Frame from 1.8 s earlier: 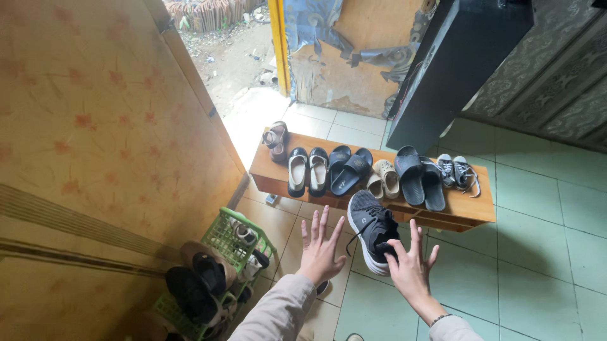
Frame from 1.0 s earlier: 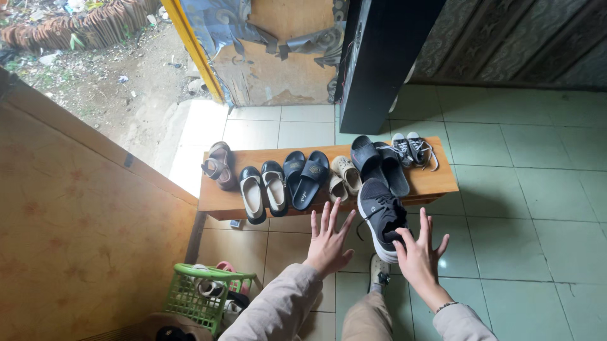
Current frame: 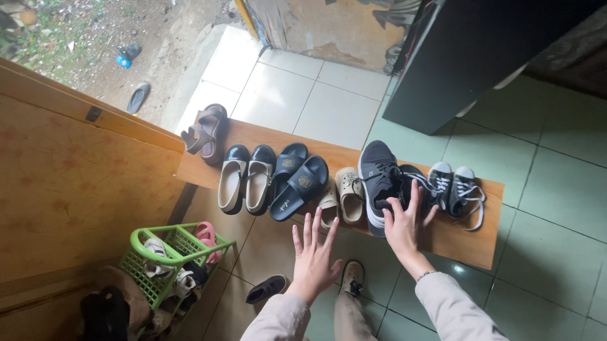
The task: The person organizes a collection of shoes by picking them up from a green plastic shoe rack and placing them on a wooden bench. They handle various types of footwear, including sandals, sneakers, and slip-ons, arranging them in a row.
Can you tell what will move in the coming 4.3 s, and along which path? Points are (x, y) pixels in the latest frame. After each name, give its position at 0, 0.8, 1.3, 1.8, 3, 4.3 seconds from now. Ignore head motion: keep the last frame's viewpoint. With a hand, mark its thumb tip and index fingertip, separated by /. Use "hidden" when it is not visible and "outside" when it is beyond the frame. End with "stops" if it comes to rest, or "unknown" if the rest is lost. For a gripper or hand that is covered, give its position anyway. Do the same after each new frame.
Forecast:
black sneaker with white sole: (381, 186) (350, 172) (388, 199) stops
left hand: (339, 264)/(335, 217) (318, 234)/(306, 195) (318, 227)/(302, 184) (266, 287)/(220, 234) outside outside
right hand: (384, 210)/(387, 202) (353, 214)/(356, 203) (318, 194)/(326, 168) (240, 256)/(250, 207) outside outside

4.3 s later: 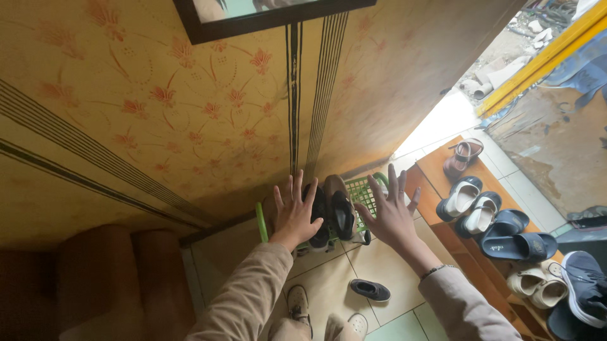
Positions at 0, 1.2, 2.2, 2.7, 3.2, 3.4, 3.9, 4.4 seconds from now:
black sneaker with white sole: (320, 218) (326, 211) (336, 193) (371, 191) (426, 209) (460, 228) (554, 311) outside
left hand: (322, 222)/(314, 178) (314, 228)/(306, 198) (321, 204)/(309, 171) (349, 197)/(344, 154) (409, 206)/(416, 154) (452, 230)/(469, 177) (574, 331)/(605, 275) outside
right hand: (357, 207)/(371, 177) (334, 216)/(331, 205) (352, 197)/(346, 185) (391, 196)/(386, 181) (451, 215)/(450, 202) (487, 241)/(486, 223) (590, 326)/(584, 307) outside

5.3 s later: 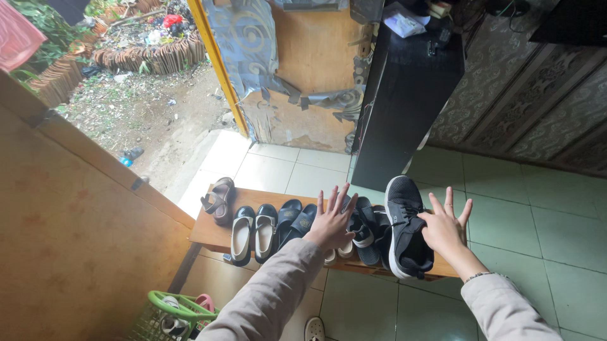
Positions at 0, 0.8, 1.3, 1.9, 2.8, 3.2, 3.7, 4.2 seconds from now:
black sneaker with white sole: (408, 226) (380, 210) (366, 208) (366, 212) (367, 207) (391, 219) stops
left hand: (354, 237)/(355, 193) (347, 218)/(340, 185) (343, 223)/(332, 194) (337, 225)/(327, 197) (339, 225)/(329, 197) (339, 198)/(320, 172) (356, 169)/(332, 116) (415, 182)/(412, 87)
right hand: (427, 227)/(418, 218) (394, 214)/(387, 209) (377, 216)/(371, 211) (385, 221)/(377, 216) (378, 233)/(369, 205) (336, 183)/(338, 160) (340, 144)/(350, 107) (401, 163)/(411, 94)

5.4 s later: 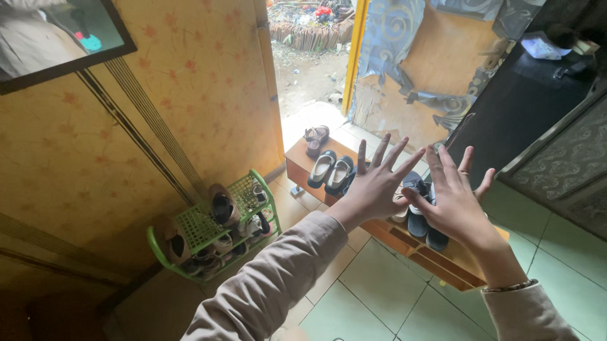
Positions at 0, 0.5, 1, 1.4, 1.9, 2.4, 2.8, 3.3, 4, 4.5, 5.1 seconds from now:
pinkish-tan strappy sandal: hidden hidden hidden hidden hidden hidden hidden hidden hidden (247, 274) (268, 275)
left hand: (407, 202)/(423, 149) (324, 216)/(322, 164) (193, 248)/(180, 194) (147, 251)/(125, 200) (154, 207)/(135, 168) (170, 211)/(155, 178) (186, 251)/(178, 225) (222, 297)/(216, 276) (233, 297)/(228, 279) (233, 300)/(230, 280) (241, 301)/(247, 289)
right hand: (405, 194)/(430, 149) (316, 205)/(336, 157) (182, 247)/(194, 189) (142, 236)/(158, 186) (153, 194)/(159, 153) (180, 195)/(183, 161) (195, 240)/(194, 215) (231, 278)/(232, 262) (237, 262)/(243, 258) (251, 274)/(258, 275) (279, 283)/(287, 288)

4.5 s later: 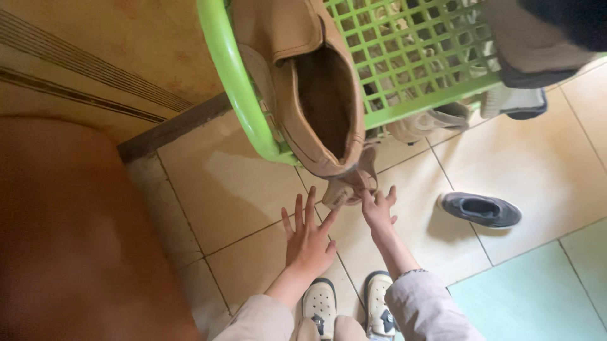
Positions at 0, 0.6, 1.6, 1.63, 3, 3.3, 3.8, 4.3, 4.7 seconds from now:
pinkish-tan strappy sandal: (353, 183) (406, 211) hidden hidden hidden hidden hidden hidden hidden
left hand: (334, 245)/(340, 203) (378, 294)/(403, 267) unknown
right hand: (365, 190)/(372, 192) (439, 247)/(438, 255) unknown

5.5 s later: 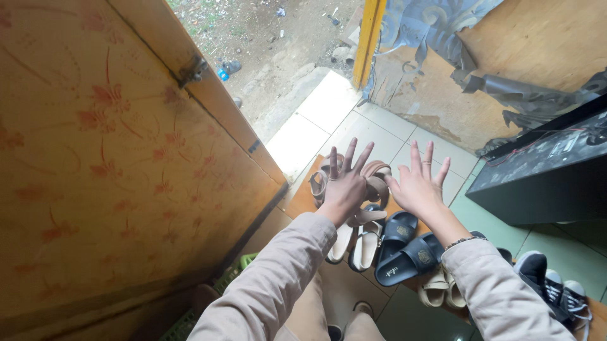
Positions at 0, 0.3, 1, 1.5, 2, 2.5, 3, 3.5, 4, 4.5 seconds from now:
pinkish-tan strappy sandal: (373, 191) (371, 171) (358, 195) (351, 202) (343, 196) (331, 197) (322, 198) (325, 197) (328, 198) (323, 188)
pinkish-tan strappy sandal: (324, 180) (324, 180) (324, 180) (324, 180) (324, 177) (314, 184) (308, 187) (304, 186) (305, 185) (302, 176)
left hand: (363, 188)/(365, 172) (357, 171)/(353, 173) (326, 184)/(337, 167) (321, 199)/(315, 176) (316, 196)/(313, 197) (304, 203)/(302, 206) (312, 209)/(309, 215) (313, 209)/(308, 213) (313, 209)/(303, 201) (316, 201)/(305, 178)
right hand: (385, 178)/(400, 172) (382, 174)/(400, 168) (370, 178)/(376, 178) (364, 189)/(367, 187) (359, 185)/(363, 185) (350, 187)/(353, 185) (331, 187)/(335, 186) (332, 179)/(338, 176) (336, 181)/(339, 173) (323, 188)/(327, 168)

